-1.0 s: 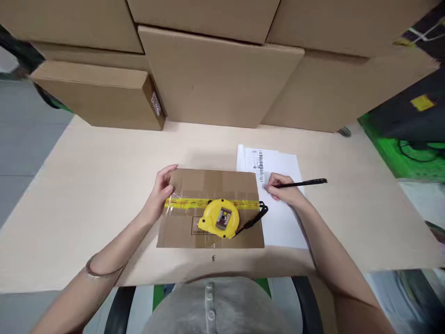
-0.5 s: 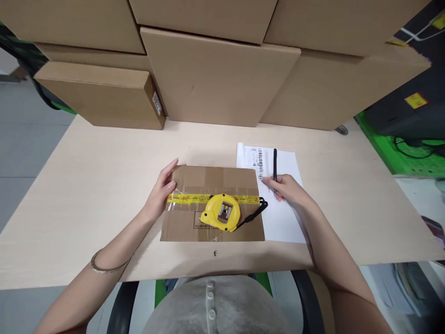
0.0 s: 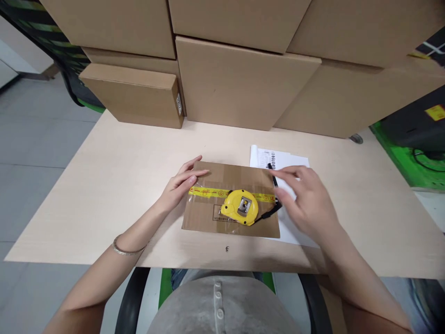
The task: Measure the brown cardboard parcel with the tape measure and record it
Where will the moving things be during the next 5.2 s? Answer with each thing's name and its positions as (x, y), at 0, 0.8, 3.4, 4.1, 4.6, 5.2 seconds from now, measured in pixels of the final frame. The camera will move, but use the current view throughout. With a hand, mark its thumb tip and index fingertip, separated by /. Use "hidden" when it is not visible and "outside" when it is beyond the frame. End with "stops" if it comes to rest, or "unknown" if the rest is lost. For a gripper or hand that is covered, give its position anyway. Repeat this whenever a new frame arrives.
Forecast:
yellow tape measure: (241, 207) (209, 189) (337, 209) (270, 187) (318, 191) (229, 199)
left hand: (194, 178)/(205, 172) (191, 186)/(205, 176) (176, 206)/(190, 172) (182, 188)/(190, 178) (182, 188)/(190, 178) (159, 210)/(186, 184)
right hand: (276, 178)/(273, 177) (205, 201)/(206, 181) (307, 215)/(331, 193) (263, 200)/(254, 178) (307, 202)/(304, 177) (224, 205)/(223, 186)

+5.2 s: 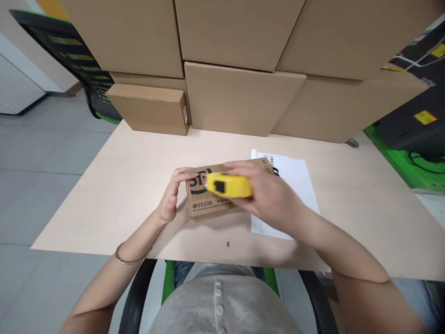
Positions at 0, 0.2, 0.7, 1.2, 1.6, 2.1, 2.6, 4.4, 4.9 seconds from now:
brown cardboard parcel with yellow tape: (229, 192) (230, 187) (238, 198) (237, 200) (239, 199) (242, 199) (240, 199) (229, 202) (228, 203)
yellow tape measure: (229, 186) (305, 158) (273, 155) (230, 159) (279, 163) (283, 166) (256, 165) (249, 202) (249, 202)
left hand: (170, 198)/(192, 178) (187, 213)/(191, 186) (220, 266)/(229, 218) (207, 146)/(228, 156) (223, 162)/(228, 159) (225, 165)/(229, 160) (224, 164)/(229, 158) (204, 185)/(210, 183) (203, 185)/(206, 182)
right hand: (224, 191)/(224, 176) (289, 158)/(300, 159) (264, 149)/(269, 152) (223, 170)/(217, 153) (271, 175)/(268, 154) (275, 177)/(274, 158) (246, 175)/(254, 169) (265, 178)/(259, 173) (272, 183)/(287, 197)

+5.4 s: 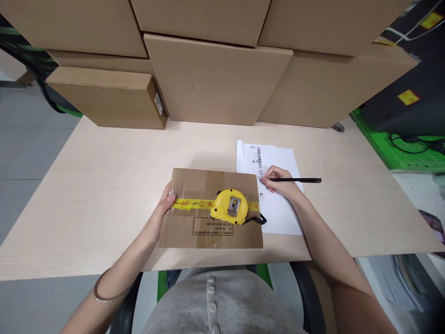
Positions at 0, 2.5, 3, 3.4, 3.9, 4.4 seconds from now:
black pen: (292, 180) (293, 176) (294, 176) (294, 176) (295, 176) (264, 169)
right hand: (258, 179)/(269, 181) (260, 181)/(271, 182) (261, 179)/(272, 182) (261, 180)/(273, 182) (262, 180)/(274, 181) (260, 178)/(272, 189)

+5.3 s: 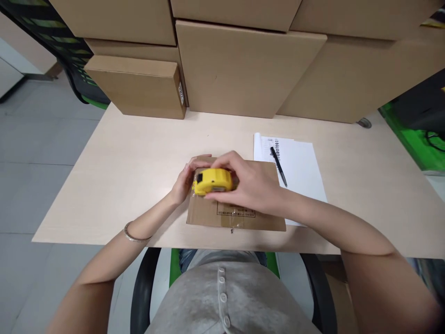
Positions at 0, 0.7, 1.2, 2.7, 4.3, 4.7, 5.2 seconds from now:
brown cardboard parcel with yellow tape: (236, 197) (234, 192) (234, 192) (240, 197) (244, 181) (244, 177) (245, 176)
yellow tape measure: (213, 182) (306, 180) (302, 180) (268, 156) (212, 164) (326, 170) (336, 173)
left hand: (188, 162)/(210, 167) (199, 174)/(211, 168) (197, 173)/(208, 168) (183, 163)/(208, 158) (190, 163)/(202, 164) (197, 171)/(205, 164) (196, 169)/(203, 163)
right hand: (207, 198)/(211, 175) (298, 187)/(305, 171) (290, 188)/(293, 174) (257, 158)/(253, 157) (204, 178)/(205, 164) (305, 181)/(307, 165) (317, 183)/(322, 168)

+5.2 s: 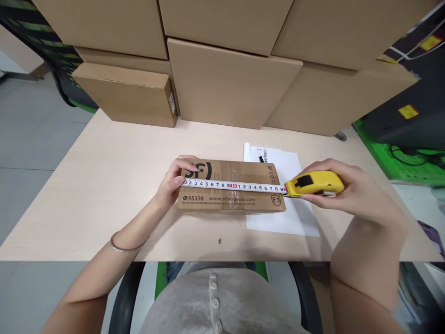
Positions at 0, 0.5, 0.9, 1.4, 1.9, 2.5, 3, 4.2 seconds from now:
brown cardboard parcel with yellow tape: (232, 186) (231, 189) (228, 180) (233, 200) (230, 199) (230, 198) (231, 199) (225, 200)
yellow tape measure: (315, 184) (206, 196) (306, 187) (271, 161) (223, 157) (279, 162) (254, 158) (297, 176)
left hand: (184, 179)/(192, 173) (168, 178)/(193, 172) (182, 199)/(189, 171) (226, 273)/(236, 222) (196, 143)/(218, 150) (215, 159)/(219, 156) (212, 157)/(218, 149) (183, 171)/(203, 178)
right hand: (297, 194)/(301, 179) (201, 204)/(200, 187) (294, 176)/(298, 181) (264, 154)/(265, 157) (213, 168)/(213, 154) (267, 172)/(272, 160) (242, 169)/(248, 157) (292, 161)/(286, 165)

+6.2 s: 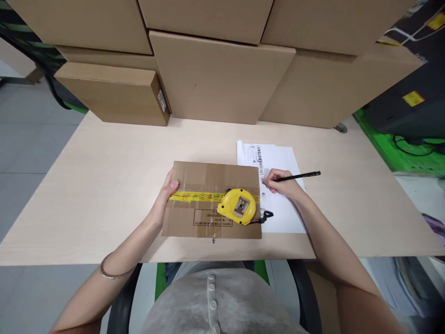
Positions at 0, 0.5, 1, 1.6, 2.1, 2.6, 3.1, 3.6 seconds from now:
black pen: (292, 177) (293, 177) (294, 177) (295, 177) (297, 176) (298, 176) (298, 176) (286, 166)

